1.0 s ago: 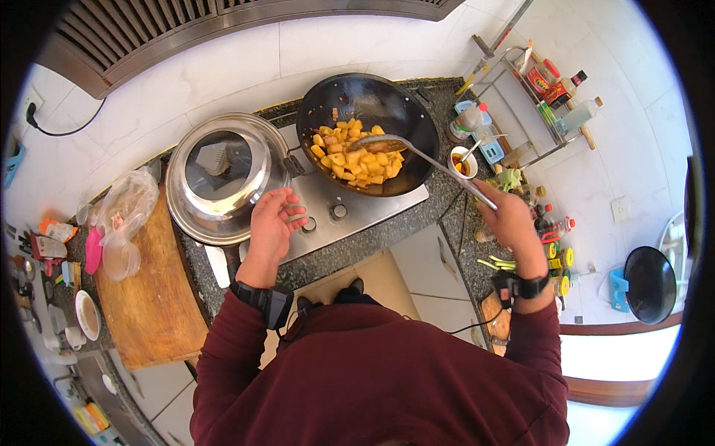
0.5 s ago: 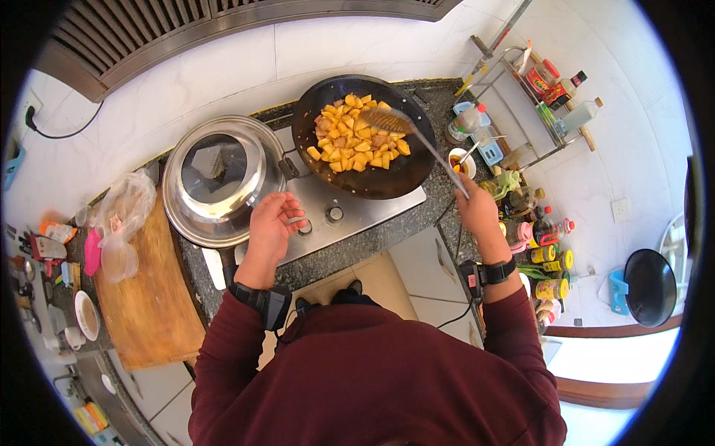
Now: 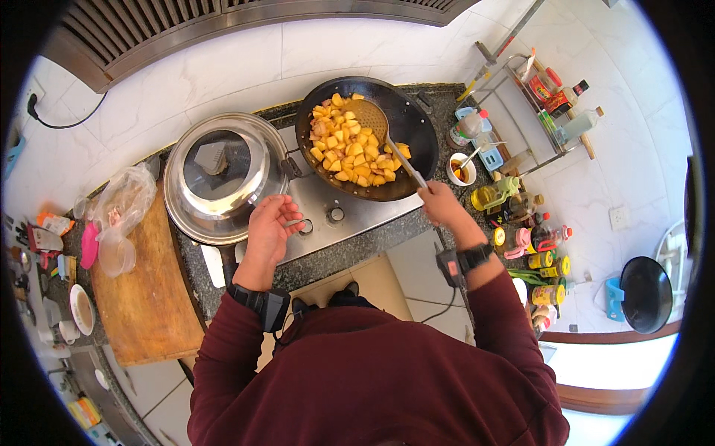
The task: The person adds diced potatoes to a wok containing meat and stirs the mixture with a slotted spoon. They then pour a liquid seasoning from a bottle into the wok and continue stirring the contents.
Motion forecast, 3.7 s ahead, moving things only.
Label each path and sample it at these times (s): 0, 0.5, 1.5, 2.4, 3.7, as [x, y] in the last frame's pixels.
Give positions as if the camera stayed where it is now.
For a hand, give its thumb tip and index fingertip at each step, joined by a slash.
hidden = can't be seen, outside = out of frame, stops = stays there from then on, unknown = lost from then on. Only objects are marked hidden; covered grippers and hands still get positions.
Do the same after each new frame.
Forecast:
long-handled metal slotted spoon: [388, 140] [373, 120] [444, 125] [420, 171] [378, 120]
left hand: [279, 197]/[287, 200] [275, 200]/[269, 216] [261, 192]/[291, 201] [285, 192]/[303, 198] [277, 201]/[290, 203]
right hand: [422, 188]/[423, 194] [421, 165]/[421, 151] [468, 183]/[473, 169] [477, 217]/[476, 197] [419, 164]/[421, 158]

